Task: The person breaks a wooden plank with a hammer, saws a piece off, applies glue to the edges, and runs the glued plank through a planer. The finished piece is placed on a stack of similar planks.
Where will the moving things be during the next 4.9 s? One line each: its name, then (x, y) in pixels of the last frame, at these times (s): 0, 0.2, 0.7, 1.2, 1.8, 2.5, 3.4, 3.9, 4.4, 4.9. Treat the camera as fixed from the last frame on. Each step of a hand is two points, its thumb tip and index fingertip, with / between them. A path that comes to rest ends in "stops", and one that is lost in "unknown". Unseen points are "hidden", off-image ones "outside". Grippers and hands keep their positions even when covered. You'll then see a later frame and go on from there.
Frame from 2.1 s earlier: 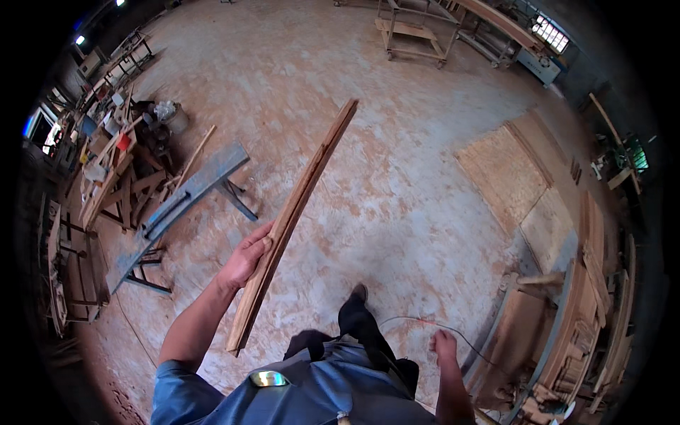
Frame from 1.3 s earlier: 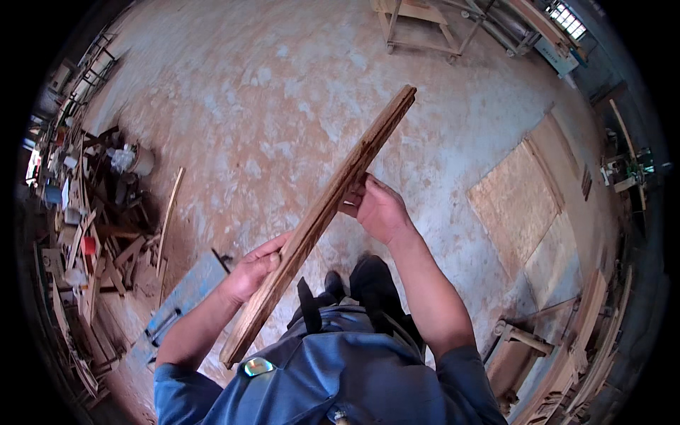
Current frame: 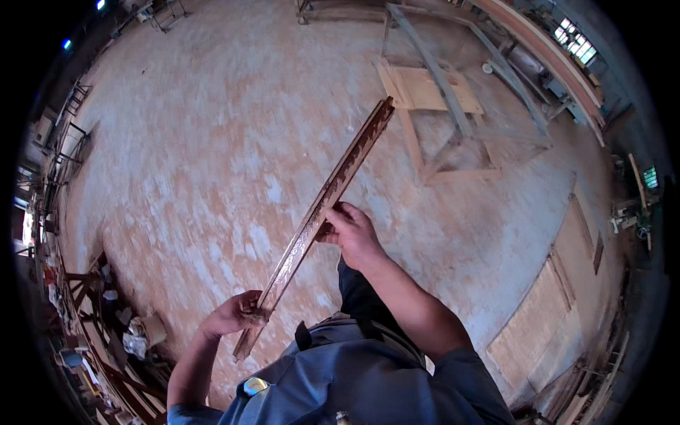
long grooved wooden plank: (317, 218) (295, 143) (302, 52) (288, 2) (225, 8) (206, 18) outside outside outside outside
cigarette: (342, 418) (342, 418) (342, 418) (342, 418) (342, 418) outside outside outside outside outside
left hand: (264, 325)/(269, 300) (250, 250)/(247, 227) (240, 111)/(246, 111) (238, 35)/(246, 47) (219, 15)/(230, 13) (199, 21)/(207, 19) outside outside outside outside
right hand: (327, 209)/(322, 209) (301, 135)/(296, 138) (308, 45)/(307, 46) outside outside outside outside outside outside outside

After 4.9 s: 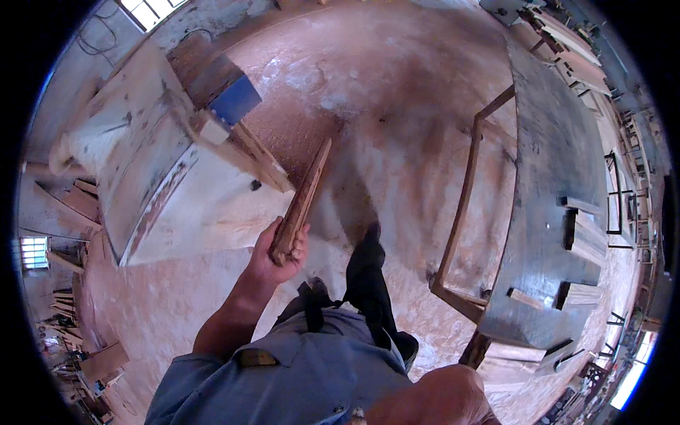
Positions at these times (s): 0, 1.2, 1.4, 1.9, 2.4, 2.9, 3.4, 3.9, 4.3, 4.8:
long grooved wooden plank: (303, 200) (262, 37) (258, 37) (280, 42) (321, 25) (300, 18) (316, 27) (310, 29) stops
metal handwheel with black crank handle: hidden (192, 44) (192, 44) (192, 44) (200, 60) (195, 66) (196, 59) (194, 66) (194, 63) (195, 58)
cigarette: (358, 416) outside stops
left hand: (281, 216)/(305, 225) (262, 44)/(274, 38) (262, 40)/(272, 36) (294, 40)/(296, 35) (340, 8)/(331, 7) outside/(312, 0) (334, 2)/(328, 4) (328, 5)/(325, 1) outside (324, 1)/outside
right hand: outside outside outside (227, 11)/(227, 15) (210, 45)/(207, 49) (192, 62)/(192, 65) (191, 52)/(190, 55) (187, 65)/(187, 68) (177, 65)/(176, 69) (205, 45)/(203, 48)

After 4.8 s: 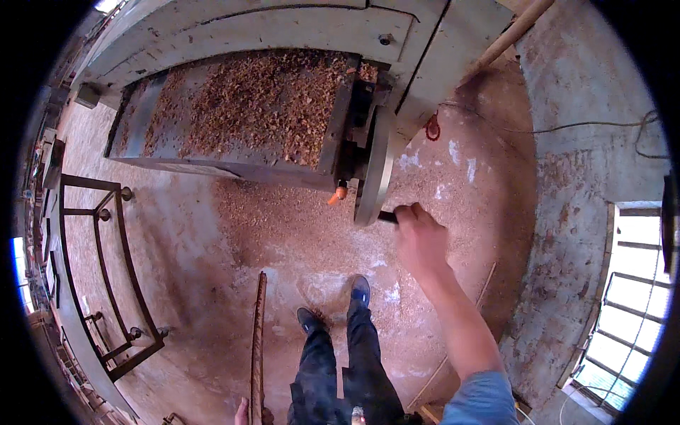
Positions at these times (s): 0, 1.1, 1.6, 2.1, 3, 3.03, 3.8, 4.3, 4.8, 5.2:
metal handwheel with black crank handle: (375, 166) (376, 166) (389, 163) (368, 165) (388, 164) (382, 163) (370, 164) (375, 164) (380, 166) (372, 165)
right hand: (404, 215)/(398, 205) (407, 203)/(403, 194) (423, 153)/(420, 144) (414, 182)/(408, 173) (430, 138)/(425, 132) (431, 149)/(426, 142) (418, 173)/(415, 163) (407, 211)/(399, 206) (429, 177)/(427, 166) (415, 150)/(410, 144)

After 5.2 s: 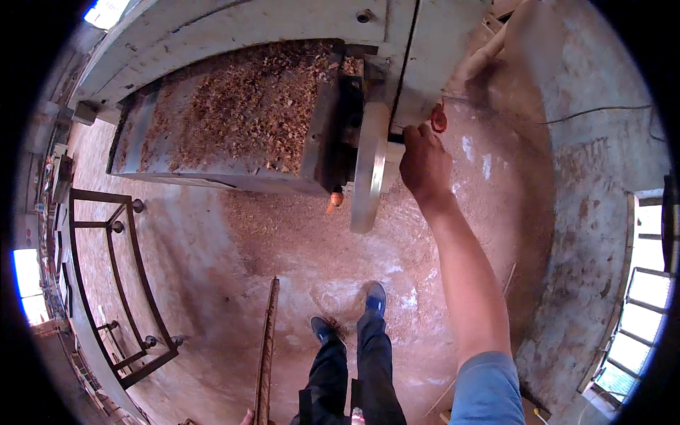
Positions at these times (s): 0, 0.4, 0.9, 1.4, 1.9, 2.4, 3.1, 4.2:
long grooved wooden plank: (267, 351) (265, 352) (270, 356) (273, 356) (267, 348) (220, 362) (141, 294) (116, 293)
metal handwheel with black crank handle: (369, 167) (367, 164) (365, 163) (364, 167) (372, 164) (337, 173) stops
left hand: (249, 410)/(264, 421) (248, 414)/(263, 420) (254, 418)/(270, 424) (254, 415)/(270, 422) (248, 408)/(261, 415) (217, 393)/(233, 396) (142, 342)/(150, 346) (137, 381)/(152, 390)
right hand: (413, 146)/(408, 140) (409, 176)/(404, 170) (408, 176)/(403, 170) (414, 219)/(411, 214) (432, 143)/(430, 126) (299, 258)/(294, 241) (106, 142)/(103, 119) (104, 306)/(110, 308)

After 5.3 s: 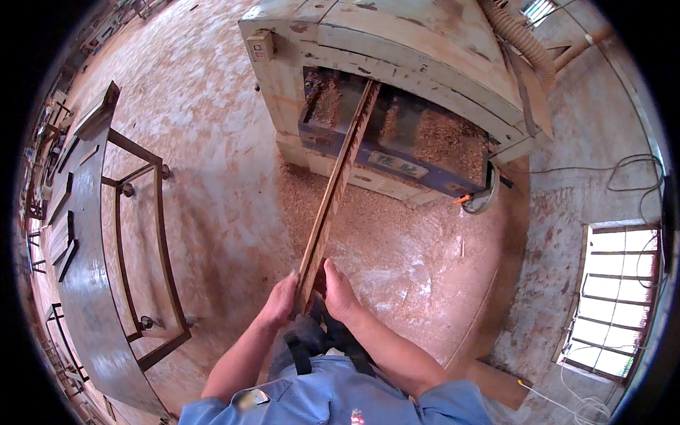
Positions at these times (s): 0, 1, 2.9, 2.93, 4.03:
long grooved wooden plank: (335, 191) (356, 156) (345, 90) stops
left hand: (294, 270)/(314, 286) (317, 212)/(332, 229) (172, 201)/(174, 204) (172, 191)/(175, 192) (238, 32)/(239, 37)
right hand: (329, 259)/(308, 262) (367, 258)/(356, 254) (181, 171)/(189, 174) (181, 165)/(187, 169) (233, 19)/(230, 26)

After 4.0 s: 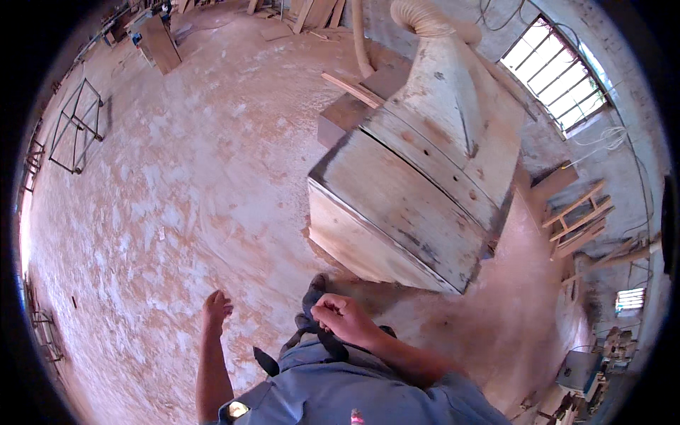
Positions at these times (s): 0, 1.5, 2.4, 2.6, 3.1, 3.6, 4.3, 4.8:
long grooved wooden plank: (353, 89) (334, 67) (338, 74) (309, 72) (180, 88) (211, 121) (79, 290) (76, 344)
left hand: (222, 291)/(225, 290) (337, 85)/(342, 93) (328, 80)/(327, 83) (274, 62)/(277, 64) (139, 57)/(146, 56) (179, 154)/(187, 151) (127, 304)/(133, 296) (109, 347)/(113, 340)
right hand: (311, 310)/(316, 315) (277, 250)/(283, 254) (328, 319)/(321, 322) (391, 333)/(381, 333) (477, 287)/(466, 271) (480, 287)/(473, 279) (196, 279)/(200, 268) (100, 329)/(105, 332)

